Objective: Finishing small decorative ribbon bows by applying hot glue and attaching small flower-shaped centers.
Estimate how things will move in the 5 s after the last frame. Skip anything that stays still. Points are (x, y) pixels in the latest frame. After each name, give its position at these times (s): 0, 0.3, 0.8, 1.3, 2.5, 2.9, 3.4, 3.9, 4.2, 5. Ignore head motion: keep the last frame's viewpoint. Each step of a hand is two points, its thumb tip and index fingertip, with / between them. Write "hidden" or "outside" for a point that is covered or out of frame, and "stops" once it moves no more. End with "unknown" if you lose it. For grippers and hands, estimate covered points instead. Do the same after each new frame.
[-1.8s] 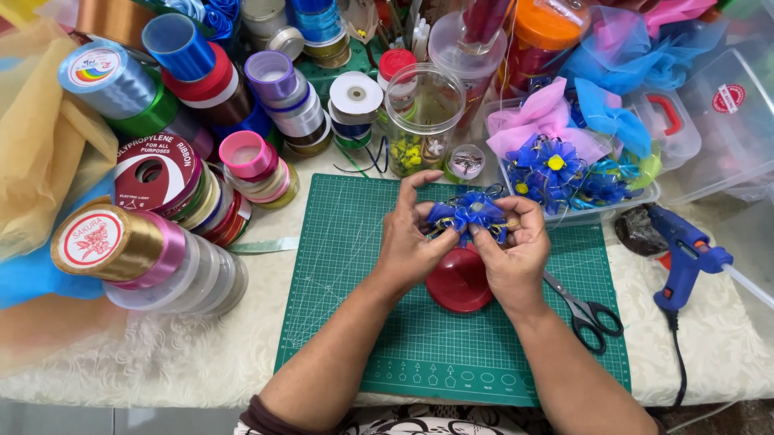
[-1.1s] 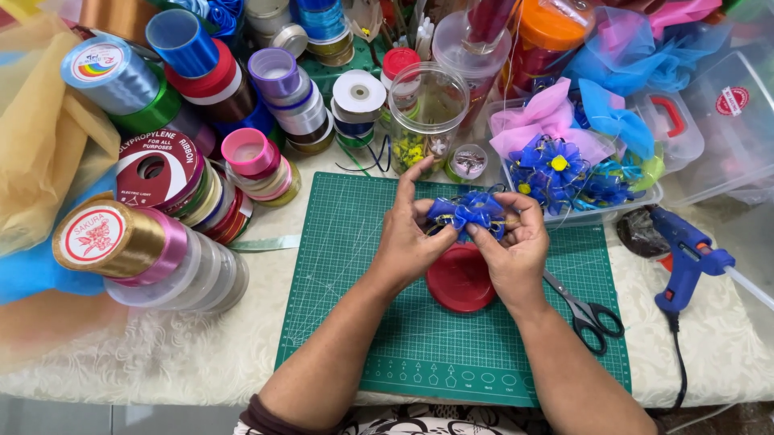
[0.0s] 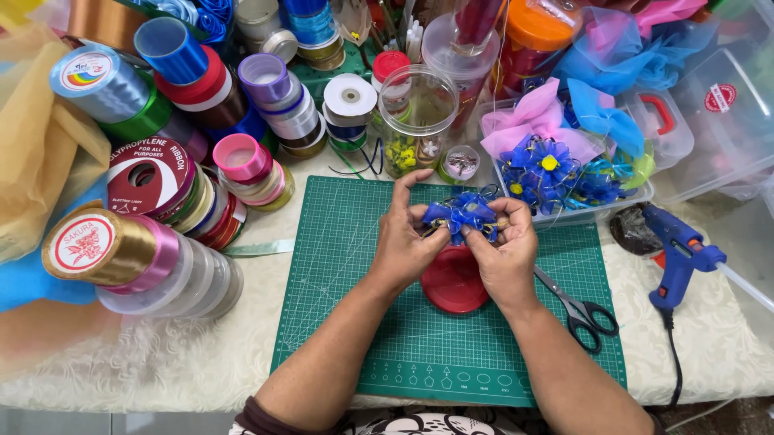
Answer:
blue ribbon bow with gold trim: (460, 216) (459, 217) (459, 217) (434, 198) (413, 186) (421, 190) (447, 205) stops
blue hot glue gun: (678, 247) (678, 247) (678, 247) (678, 247) (670, 249) (678, 266) (513, 297) (506, 277) stops
left hand: (445, 233)/(428, 172) (444, 232)/(429, 173) (445, 233)/(430, 175) (429, 208)/(393, 155) (414, 198)/(378, 154) (421, 203)/(387, 159) (441, 215)/(410, 169) (446, 217)/(414, 172) stops
right hand: (462, 228)/(491, 206) (462, 228)/(490, 207) (461, 229)/(490, 207) (474, 225)/(506, 199) (647, 257)/(653, 253) (658, 273)/(650, 274) (506, 308)/(517, 293) (499, 288)/(510, 289) (499, 286)/(511, 287) (497, 289)/(515, 277)

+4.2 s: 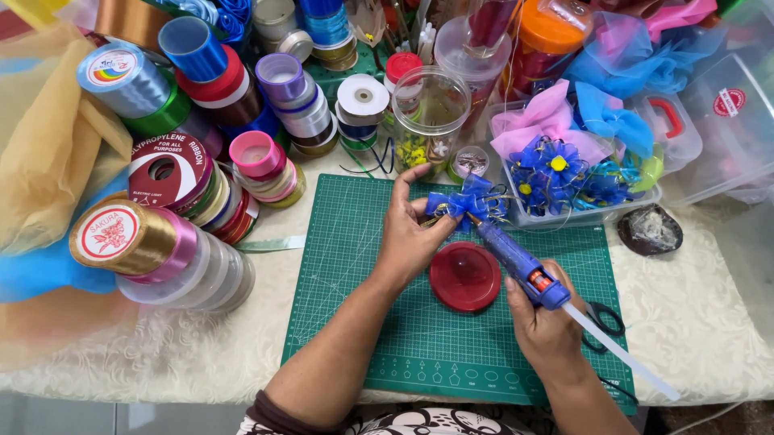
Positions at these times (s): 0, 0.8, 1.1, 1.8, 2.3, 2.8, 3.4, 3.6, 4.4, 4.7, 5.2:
blue ribbon bow with gold trim: (466, 203) (465, 202) (465, 205) (444, 196) (427, 178) (366, 149) (362, 148) (364, 148) (368, 150) (371, 152) (376, 152)
blue hot glue gun: (524, 266) (523, 267) (523, 270) (718, 269) (698, 256) stops
small yellow flower center: hidden hidden hidden hidden hidden hidden hidden hidden hidden (426, 112) (429, 86)
left hand: (461, 212)/(431, 168) (460, 213)/(431, 167) (456, 212)/(429, 167) (437, 203)/(412, 162) (416, 189)/(392, 155) (353, 164)/(324, 141) (352, 163)/(320, 142) (354, 164)/(322, 142) (359, 165)/(327, 142) (362, 165)/(331, 142) (365, 166)/(337, 141)
right hand: (512, 281)/(524, 283) (509, 284)/(527, 273) (513, 286)/(523, 279) (699, 275)/(693, 277) (677, 292)/(711, 310) (485, 106)/(466, 95) (424, 125)/(418, 131) (424, 126)/(419, 131) (427, 119)/(412, 118) (435, 106)/(418, 105) (425, 85)/(420, 78)

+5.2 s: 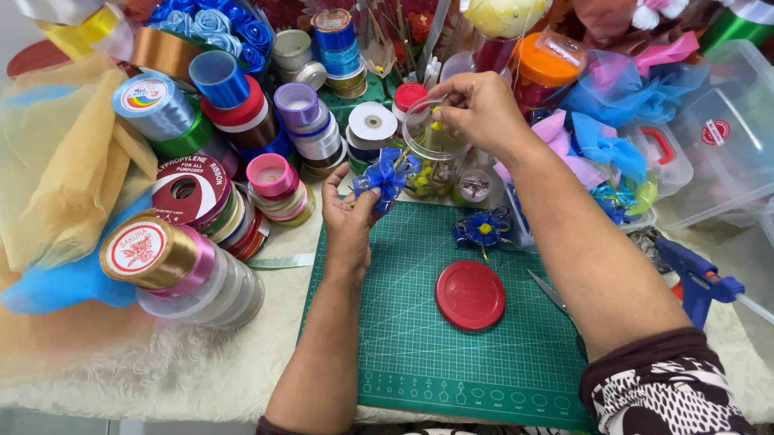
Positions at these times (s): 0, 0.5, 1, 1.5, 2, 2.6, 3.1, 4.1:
blue ribbon bow with gold trim: (386, 176) (389, 178) (415, 189) (464, 218) (469, 219) (477, 225) (477, 225) (469, 225)
small yellow flower center: (437, 116) (441, 106) (471, 211) (467, 242) (473, 248) (482, 239) (488, 239) (474, 232)
left hand: (376, 189)/(349, 166) (378, 190)/(351, 166) (406, 203)/(374, 173) (454, 233)/(426, 188) (456, 235)/(431, 187) (462, 240)/(449, 193) (464, 238)/(453, 188) (455, 236)/(435, 183)
right hand: (432, 115)/(428, 109) (438, 109)/(429, 102) (473, 212)/(471, 203) (474, 244)/(482, 240) (482, 248)/(496, 256) (489, 240)/(508, 245) (494, 235)/(510, 242) (493, 232)/(512, 228)

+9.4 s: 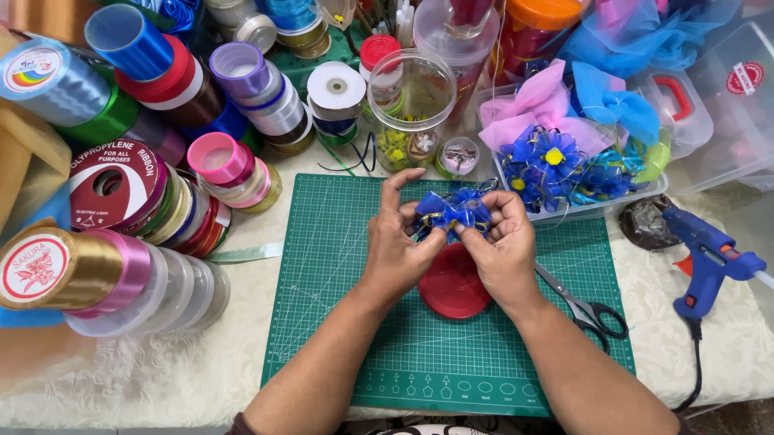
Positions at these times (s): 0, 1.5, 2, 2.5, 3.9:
blue ribbon bow with gold trim: (452, 213) (406, 230) (410, 229) (413, 235) (416, 235)
light blue satin ribbon roll: (54, 81) (54, 81) (54, 81) (61, 83) outside
right hand: (459, 227)/(481, 205) (412, 236)/(422, 206) (421, 237)/(427, 208) stops

